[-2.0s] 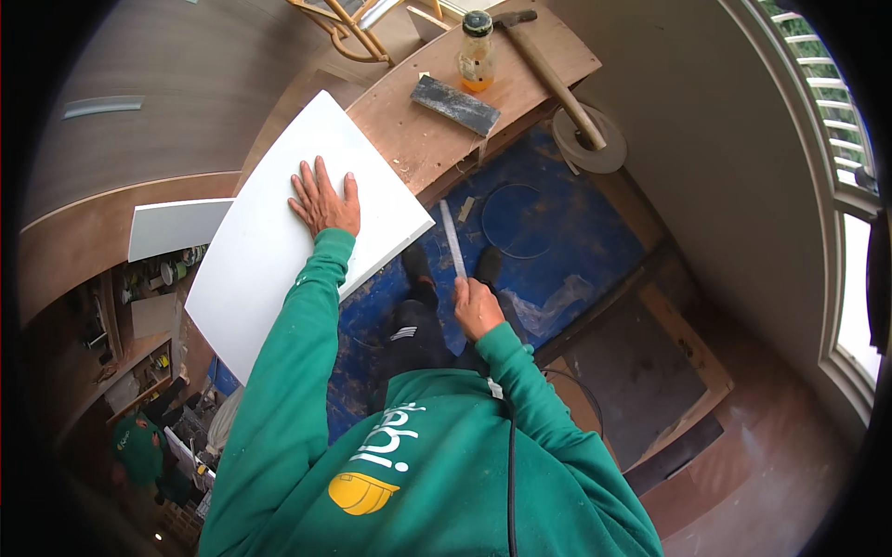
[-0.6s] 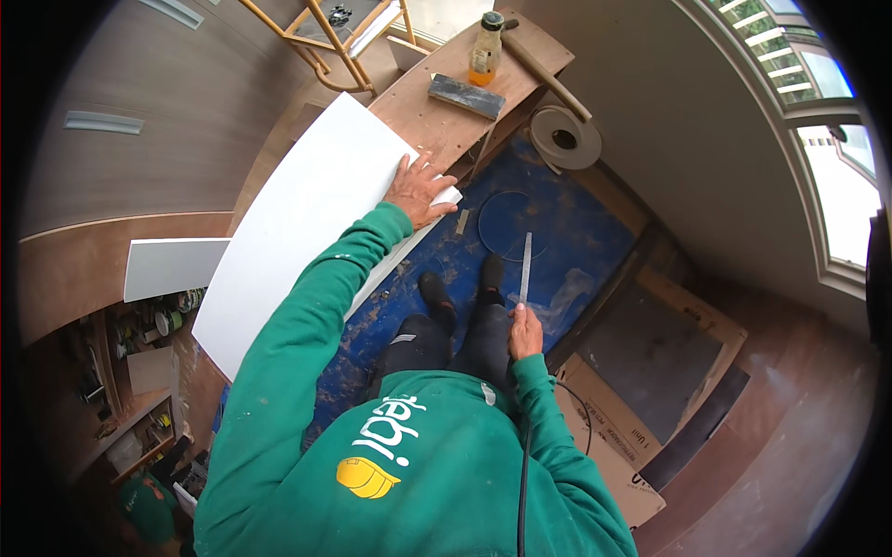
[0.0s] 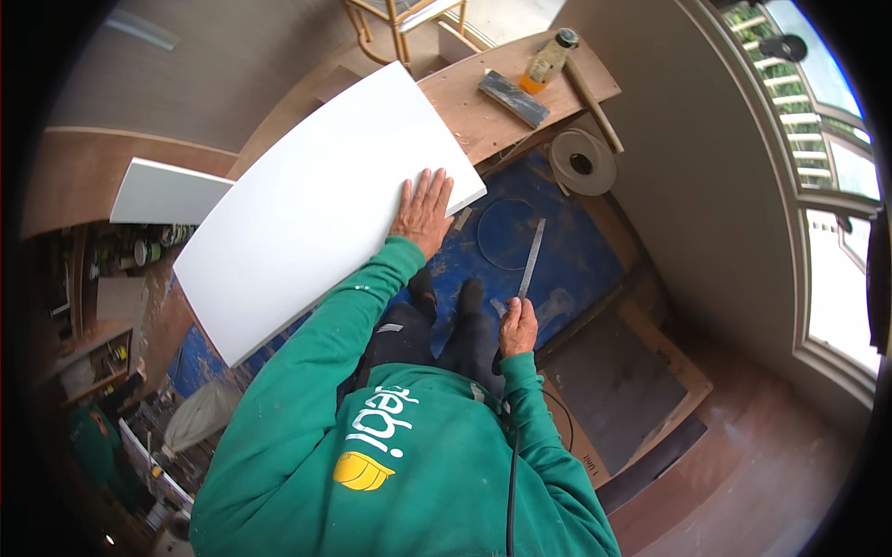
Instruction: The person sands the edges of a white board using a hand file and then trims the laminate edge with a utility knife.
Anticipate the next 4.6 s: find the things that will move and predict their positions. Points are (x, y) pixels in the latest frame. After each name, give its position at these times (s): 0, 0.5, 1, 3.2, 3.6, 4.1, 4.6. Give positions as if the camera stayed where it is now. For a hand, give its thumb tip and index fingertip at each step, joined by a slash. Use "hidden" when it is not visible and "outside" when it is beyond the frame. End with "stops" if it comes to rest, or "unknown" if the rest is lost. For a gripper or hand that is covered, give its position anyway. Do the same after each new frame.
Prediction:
metal hand file with red and black handle: (528, 272) (472, 247) (475, 227) (505, 270) (467, 202) (244, 248) (258, 246)
left hand: (447, 216)/(450, 179) (364, 219)/(344, 199) unknown
right hand: (515, 299)/(509, 306) (480, 271)/(485, 279) (480, 240)/(488, 251) (506, 288)/(512, 290) (494, 229)/(499, 225) (305, 234)/(308, 224) (337, 235)/(341, 222)

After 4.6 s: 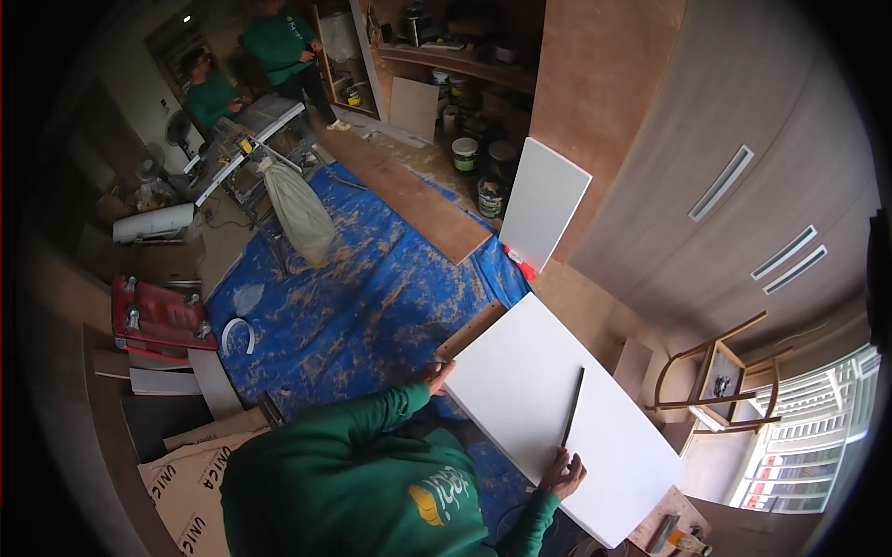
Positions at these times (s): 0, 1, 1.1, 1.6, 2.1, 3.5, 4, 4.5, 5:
metal hand file with red and black handle: (570, 421) (556, 442) stops
black utility knife: hidden (348, 528) (348, 528) (348, 528) (341, 530) (549, 544) (556, 523) stops
left hand: (450, 363)/(448, 370) (486, 390)/(510, 374) (501, 408)/(527, 391) (472, 418)/(510, 419) (552, 484)/(588, 485) (538, 503)/(567, 514) (567, 486)/(583, 488) (577, 472)/(603, 464) (574, 473)/(601, 466)
right hand: (562, 459)/(570, 457) (359, 511)/(358, 507) (356, 497)/(354, 493) (331, 492)/(322, 495) (332, 508)/(327, 514) (534, 539)/(539, 542) (531, 514)/(544, 520) (534, 513)/(545, 519) (539, 512)/(553, 519)

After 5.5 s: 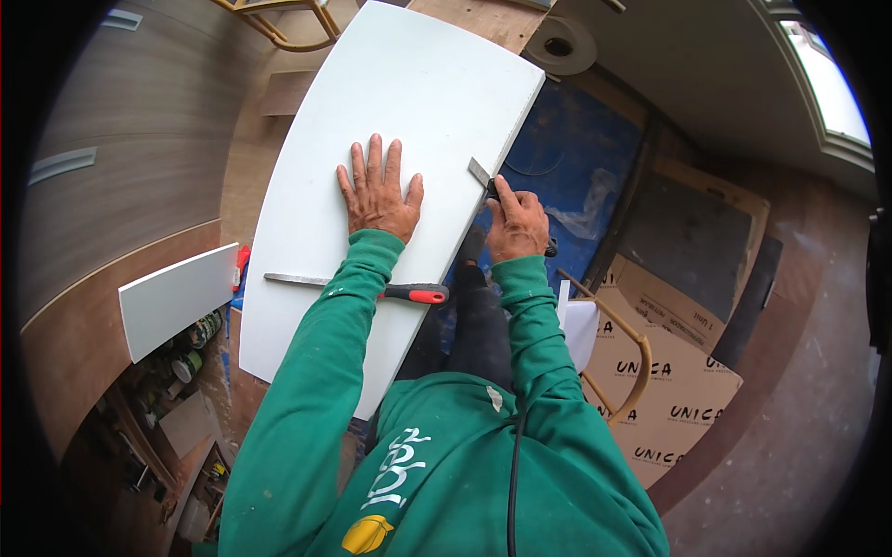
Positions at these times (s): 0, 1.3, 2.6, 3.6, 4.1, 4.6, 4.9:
black utility knife: (499, 195) (506, 180) (510, 175) (510, 172) (514, 176) (513, 175) (508, 168)
right hand: (493, 206)/(499, 181) (501, 192)/(505, 168) (507, 186)/(510, 162) (508, 183)/(511, 161) (508, 185)/(512, 160) (512, 186)/(514, 164) (503, 178)/(507, 154)

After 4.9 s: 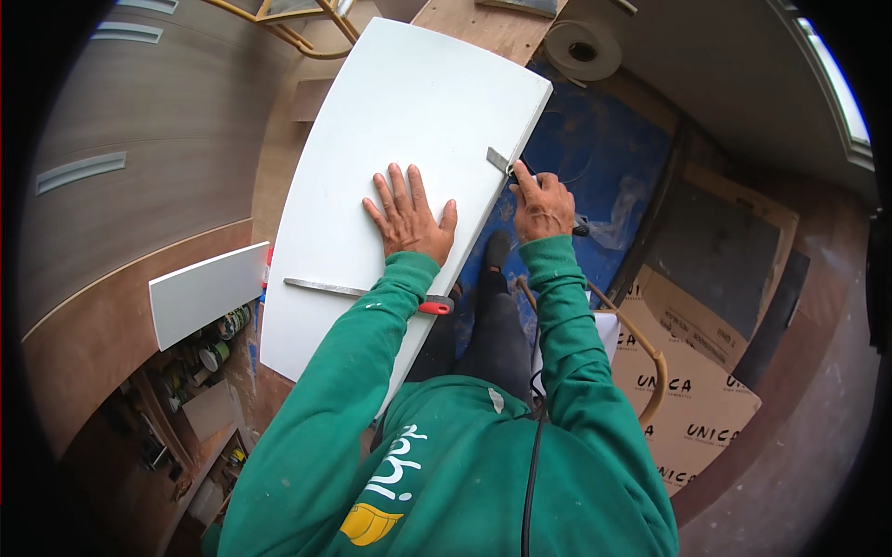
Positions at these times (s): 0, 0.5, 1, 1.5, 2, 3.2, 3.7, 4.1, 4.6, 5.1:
black utility knife: (521, 180) (526, 182) (518, 181) (517, 179) (502, 216) (545, 141) (555, 120) (558, 109) (560, 112) (558, 118)
right hand: (515, 190)/(519, 166) (522, 194)/(525, 170) (514, 192)/(519, 168) (513, 187)/(517, 165) (503, 224)/(504, 201) (546, 143)/(543, 157) (552, 113)/(558, 139) (550, 105)/(568, 116) (556, 110)/(562, 115) (551, 117)/(558, 124)

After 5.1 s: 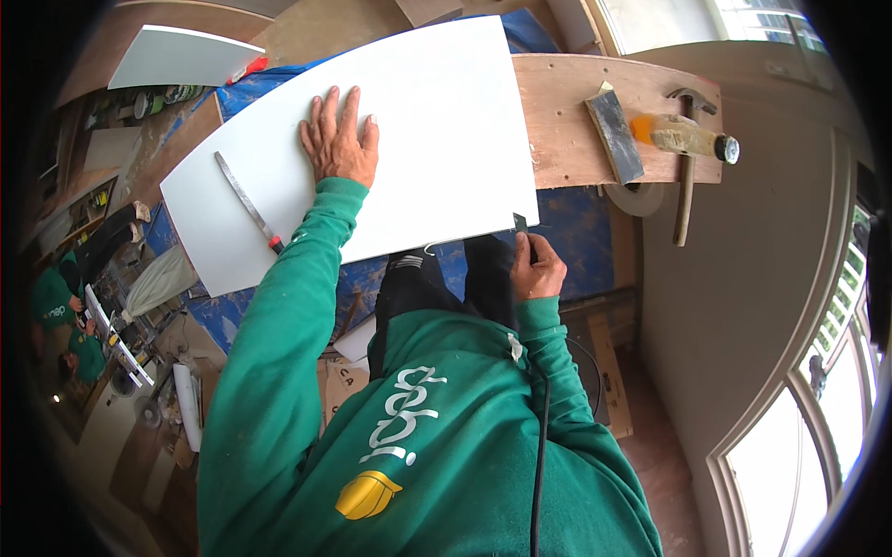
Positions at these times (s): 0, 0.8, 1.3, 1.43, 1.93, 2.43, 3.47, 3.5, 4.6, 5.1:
black utility knife: (527, 240) (514, 236) (511, 239) (506, 234) (500, 237) (495, 242) (498, 247) (498, 246) (467, 243) (519, 253)
right hand: (522, 235)/(523, 240) (509, 231)/(510, 237) (503, 234)/(504, 240) (501, 230)/(502, 235) (492, 233)/(491, 240) (484, 238)/(483, 246) (491, 240)/(491, 247) (492, 240)/(491, 247) (467, 239)/(471, 245) (513, 246)/(504, 253)

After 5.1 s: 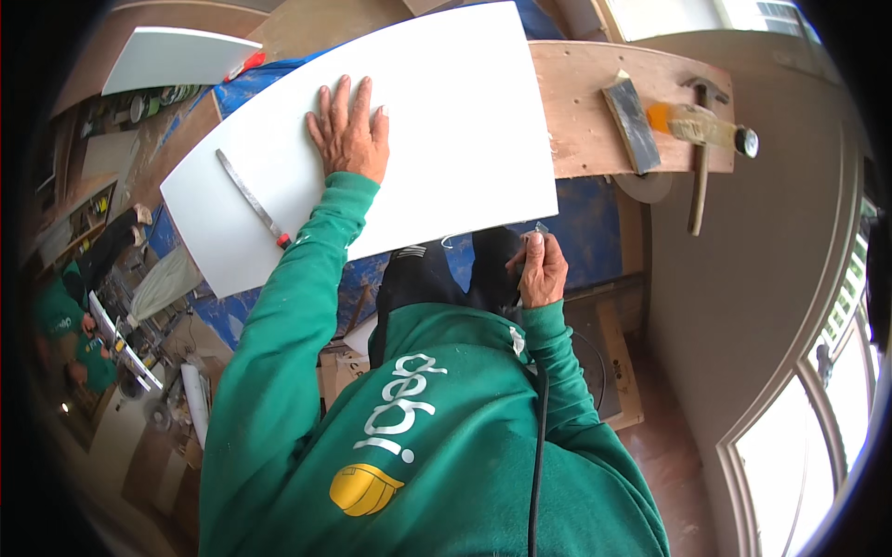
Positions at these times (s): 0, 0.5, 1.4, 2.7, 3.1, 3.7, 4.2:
black utility knife: (538, 244) (526, 255) (490, 290) (515, 228) (513, 235) (510, 238) (501, 226)
left hand: (384, 118)/(374, 84) (442, 254)/(465, 228) (377, 111)/(368, 80) (377, 114)/(364, 80) unknown
right hand: (532, 237)/(522, 244) (522, 248)/(522, 256) (497, 267)/(482, 276) (512, 221)/(510, 224) (511, 229)/(507, 235) (508, 233)/(506, 238) (498, 221)/(495, 227)

